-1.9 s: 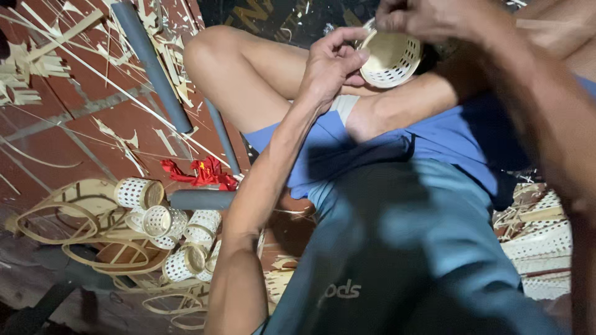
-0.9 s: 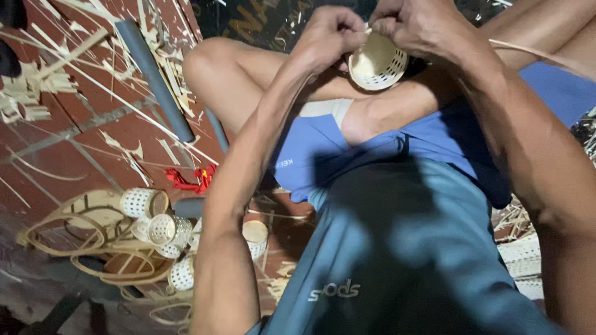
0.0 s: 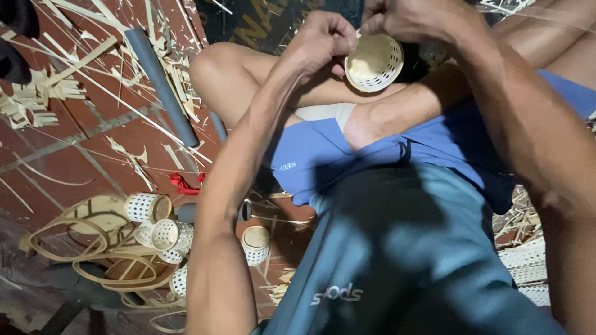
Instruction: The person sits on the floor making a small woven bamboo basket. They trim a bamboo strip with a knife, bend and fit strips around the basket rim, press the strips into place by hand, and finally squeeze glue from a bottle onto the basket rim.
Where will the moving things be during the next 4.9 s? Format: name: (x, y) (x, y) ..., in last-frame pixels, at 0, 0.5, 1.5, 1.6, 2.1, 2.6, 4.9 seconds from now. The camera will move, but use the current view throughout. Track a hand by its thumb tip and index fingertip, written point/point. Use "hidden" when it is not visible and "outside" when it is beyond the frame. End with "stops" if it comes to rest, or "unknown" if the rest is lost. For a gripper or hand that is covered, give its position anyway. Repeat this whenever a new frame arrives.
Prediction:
small woven bamboo basket: (373, 61) (373, 42) (384, 53) (387, 53) (389, 57) (390, 60) (385, 69)
long thin bamboo strip: (419, 21) (374, 5) hidden hidden hidden hidden hidden
left hand: (353, 44)/(352, 43) (353, 56)/(353, 50) (356, 57)/(355, 55) (359, 57)/(357, 56) (364, 52)/(364, 48) stops
right hand: (367, 28)/(362, 22) (350, 42)/(356, 47) (381, 26)/(377, 22) (380, 24)/(380, 23) (386, 27)/(383, 25) (372, 34)/(372, 30) unknown

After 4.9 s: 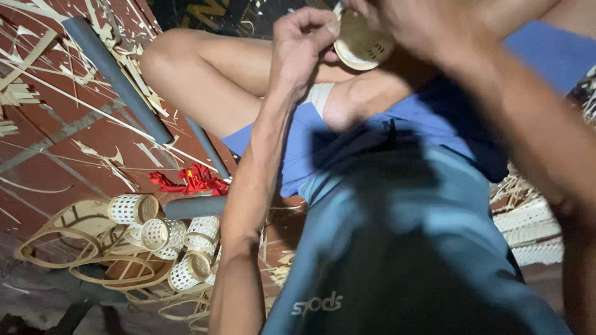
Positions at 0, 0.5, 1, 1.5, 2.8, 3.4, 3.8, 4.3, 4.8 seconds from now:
small woven bamboo basket: (363, 41) (365, 22) (363, 22) (367, 28) (385, 31) (383, 30) (382, 30) (383, 30) (380, 24)
left hand: (338, 25)/(340, 22) (343, 37)/(346, 30) (341, 35)/(346, 31) (345, 29)/(346, 25) (362, 10)/(363, 11) (360, 12)/(364, 3) (358, 12)/outside (359, 11)/(360, 8) (360, 10)/(362, 11)

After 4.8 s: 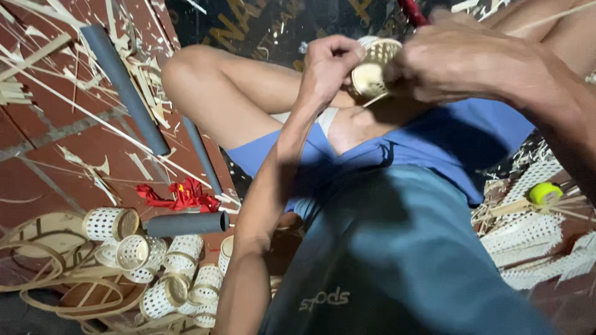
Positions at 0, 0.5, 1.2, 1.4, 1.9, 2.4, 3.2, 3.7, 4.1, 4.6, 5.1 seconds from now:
small woven bamboo basket: (376, 67) (380, 70) (391, 69) (391, 66) (380, 47) (375, 52) (374, 58) (379, 51) stops
left hand: (360, 54)/(361, 55) (364, 50)/(364, 53) (374, 52)/(374, 53) (371, 56)/(371, 57) (369, 75)/(368, 69) (371, 79)/(369, 73) (380, 91)/(375, 93) (378, 75)/(373, 62) (380, 78)/(379, 69) (377, 72)/(376, 63) (378, 74)/(377, 63)
right hand: (415, 80)/(415, 71) (380, 52)/(384, 41) (392, 45)/(386, 43) (389, 48)/(381, 43) (388, 72)/(380, 77) (387, 76)/(384, 82) (392, 80)/(389, 86) (389, 63)/(387, 71) (391, 70)/(391, 79) (393, 61)/(385, 69) (390, 61)/(388, 70)

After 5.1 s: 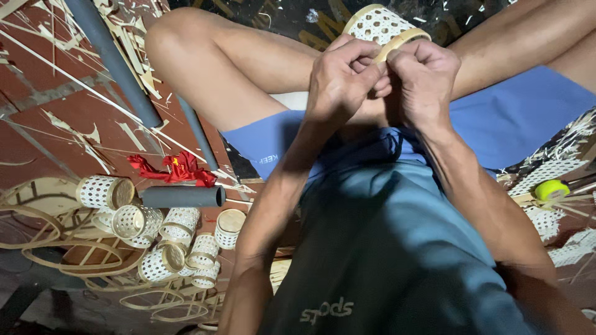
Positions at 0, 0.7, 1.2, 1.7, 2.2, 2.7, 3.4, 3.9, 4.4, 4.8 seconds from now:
small woven bamboo basket: (385, 39) (392, 39) (414, 32) (419, 42) (416, 51) (420, 49) (429, 44) (434, 43) (418, 48) (413, 56)
left hand: (378, 67)/(378, 54) (389, 68)/(388, 43) (405, 53)/(399, 38) (406, 34)/(407, 22) (408, 28)/(405, 32) (396, 50)/(397, 25) (398, 49)/(406, 11) (403, 42)/(415, 9) (394, 50)/(394, 11) (402, 33)/(396, 24)
right hand: (393, 51)/(390, 62) (417, 53)/(407, 39) (435, 45)/(427, 30) (429, 22)/(427, 18) (424, 21)/(418, 19) (439, 18)/(433, 19) (433, 22)/(431, 9) (458, 24)/(450, 15) (446, 30)/(440, 20) (433, 33)/(434, 24)

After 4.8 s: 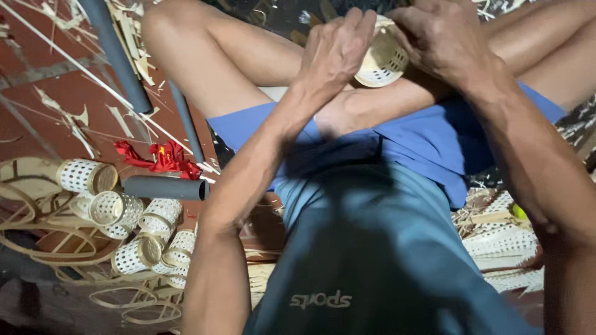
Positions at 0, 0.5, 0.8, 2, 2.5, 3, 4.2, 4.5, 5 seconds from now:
small woven bamboo basket: (380, 53) (378, 55) (377, 58) (353, 34) (340, 70) (366, 100) (373, 110) (374, 104) (393, 118)
left hand: (371, 31)/(365, 22) (368, 31)/(362, 32) (365, 34)/(360, 34) (335, 60)/(325, 21) (337, 110)/(298, 29) (364, 151)/(334, 48) (369, 132)/(375, 101) (363, 118)/(378, 92) (385, 157)/(382, 70)
right hand: (398, 31)/(398, 22) (397, 35)/(410, 35) (394, 40)/(399, 29) (368, 49)/(368, 13) (386, 76)/(384, 41) (456, 95)/(447, 70) (421, 90)/(412, 65) (417, 84)/(413, 60) (425, 79)/(418, 57)

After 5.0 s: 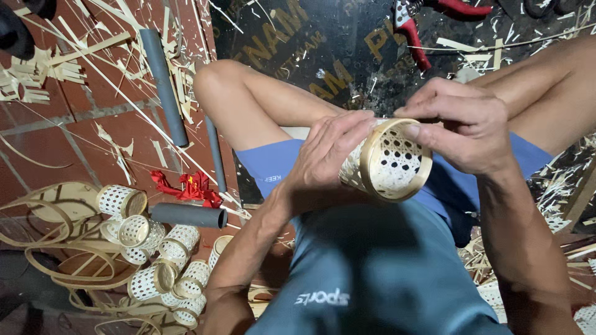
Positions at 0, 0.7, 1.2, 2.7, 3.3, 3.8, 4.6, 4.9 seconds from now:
small woven bamboo basket: (385, 159) (380, 177) (381, 177) (367, 147) (389, 138) (389, 134) (396, 144) (383, 129)
left hand: (380, 193)/(371, 121) (343, 228)/(379, 127) (354, 211)/(367, 119) (357, 156)/(367, 145) (373, 187)/(368, 99) (383, 155)/(361, 93) (387, 204)/(377, 96) (387, 162)/(362, 95)
right hand: (410, 129)/(403, 112) (422, 127)/(414, 142) (422, 132)/(409, 136) (416, 135)/(411, 118) (431, 100)/(423, 92) (388, 180)/(417, 90) (407, 204)/(432, 73) (417, 115)/(421, 81)

